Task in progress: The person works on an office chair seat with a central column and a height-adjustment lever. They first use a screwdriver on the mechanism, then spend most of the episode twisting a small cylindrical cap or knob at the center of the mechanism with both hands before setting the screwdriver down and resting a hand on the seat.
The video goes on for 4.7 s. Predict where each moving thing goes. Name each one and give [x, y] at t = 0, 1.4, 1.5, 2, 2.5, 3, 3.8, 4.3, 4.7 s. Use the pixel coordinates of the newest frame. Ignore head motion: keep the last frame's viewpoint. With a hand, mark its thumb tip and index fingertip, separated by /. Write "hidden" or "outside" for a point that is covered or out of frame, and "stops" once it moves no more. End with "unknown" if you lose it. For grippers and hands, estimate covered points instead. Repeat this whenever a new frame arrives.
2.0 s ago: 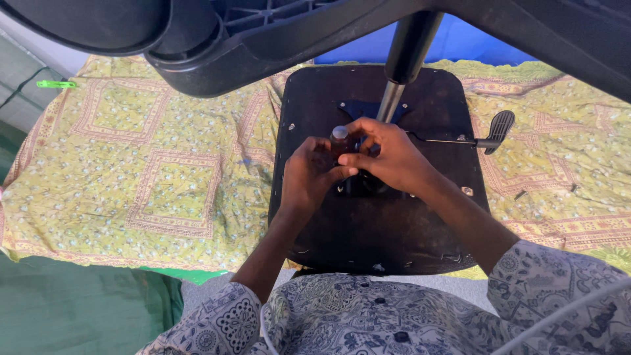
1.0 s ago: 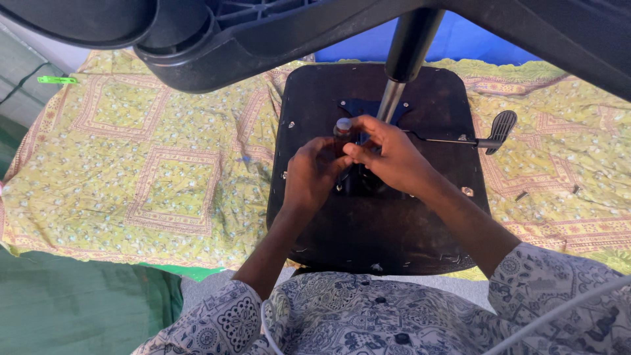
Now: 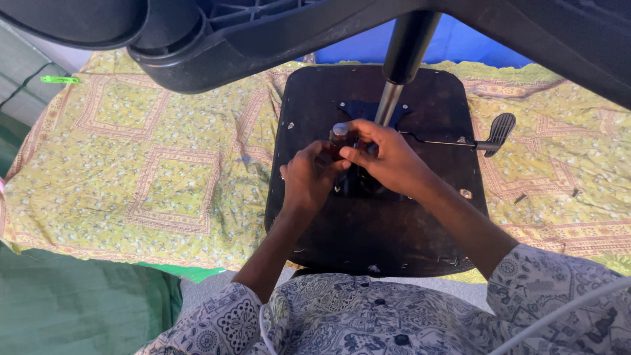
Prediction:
right hand: [340, 154]/[339, 130] [335, 165]/[345, 138] [336, 163]/[339, 135] [337, 171]/[341, 139] [337, 168]/[346, 142] [336, 167]/[344, 138] [343, 160]/[335, 128] [336, 163]/[332, 131] [337, 161]/[335, 133]

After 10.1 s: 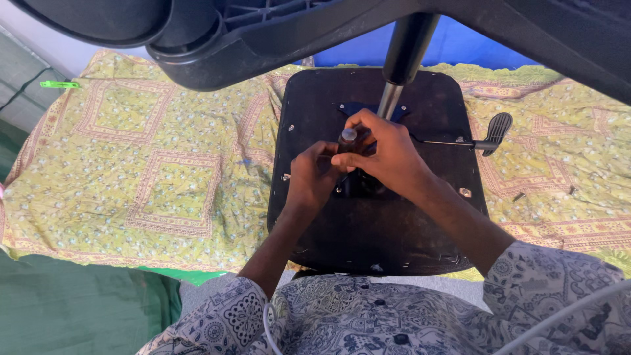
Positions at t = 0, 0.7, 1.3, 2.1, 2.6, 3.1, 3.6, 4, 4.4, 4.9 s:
right hand: [335, 162]/[345, 134] [335, 163]/[345, 131] [336, 163]/[336, 136] [339, 160]/[341, 134] [343, 152]/[341, 128] [345, 153]/[334, 129] [338, 160]/[332, 127] [339, 157]/[349, 135] [347, 156]/[331, 131] [338, 163]/[335, 133]

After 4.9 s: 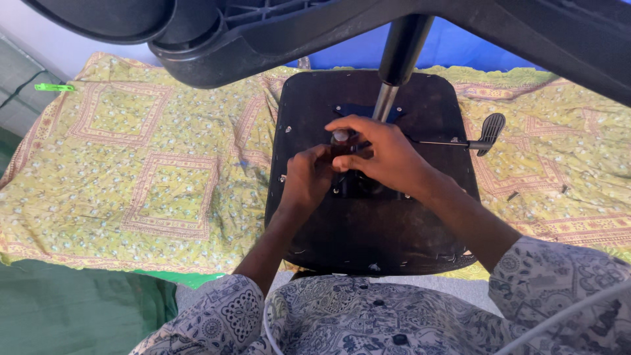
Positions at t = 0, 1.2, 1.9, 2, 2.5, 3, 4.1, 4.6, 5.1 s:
right hand: [335, 162]/[332, 132] [330, 167]/[331, 137] [331, 159]/[341, 134] [333, 161]/[338, 130] [337, 161]/[339, 137] [344, 157]/[338, 135] [334, 165]/[345, 139] [337, 160]/[340, 137] [342, 160]/[333, 140]

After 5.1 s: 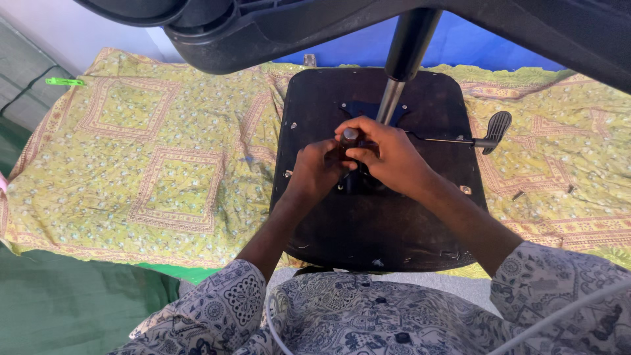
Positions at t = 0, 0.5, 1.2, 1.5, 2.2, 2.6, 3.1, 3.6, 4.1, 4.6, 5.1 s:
right hand: [348, 153]/[339, 133] [344, 162]/[348, 131] [344, 161]/[341, 131] [351, 161]/[336, 139] [351, 155]/[342, 131] [348, 161]/[355, 134] [343, 157]/[356, 135] [347, 149]/[345, 128] [343, 156]/[346, 124] [342, 157]/[359, 134] [345, 151]/[346, 132]

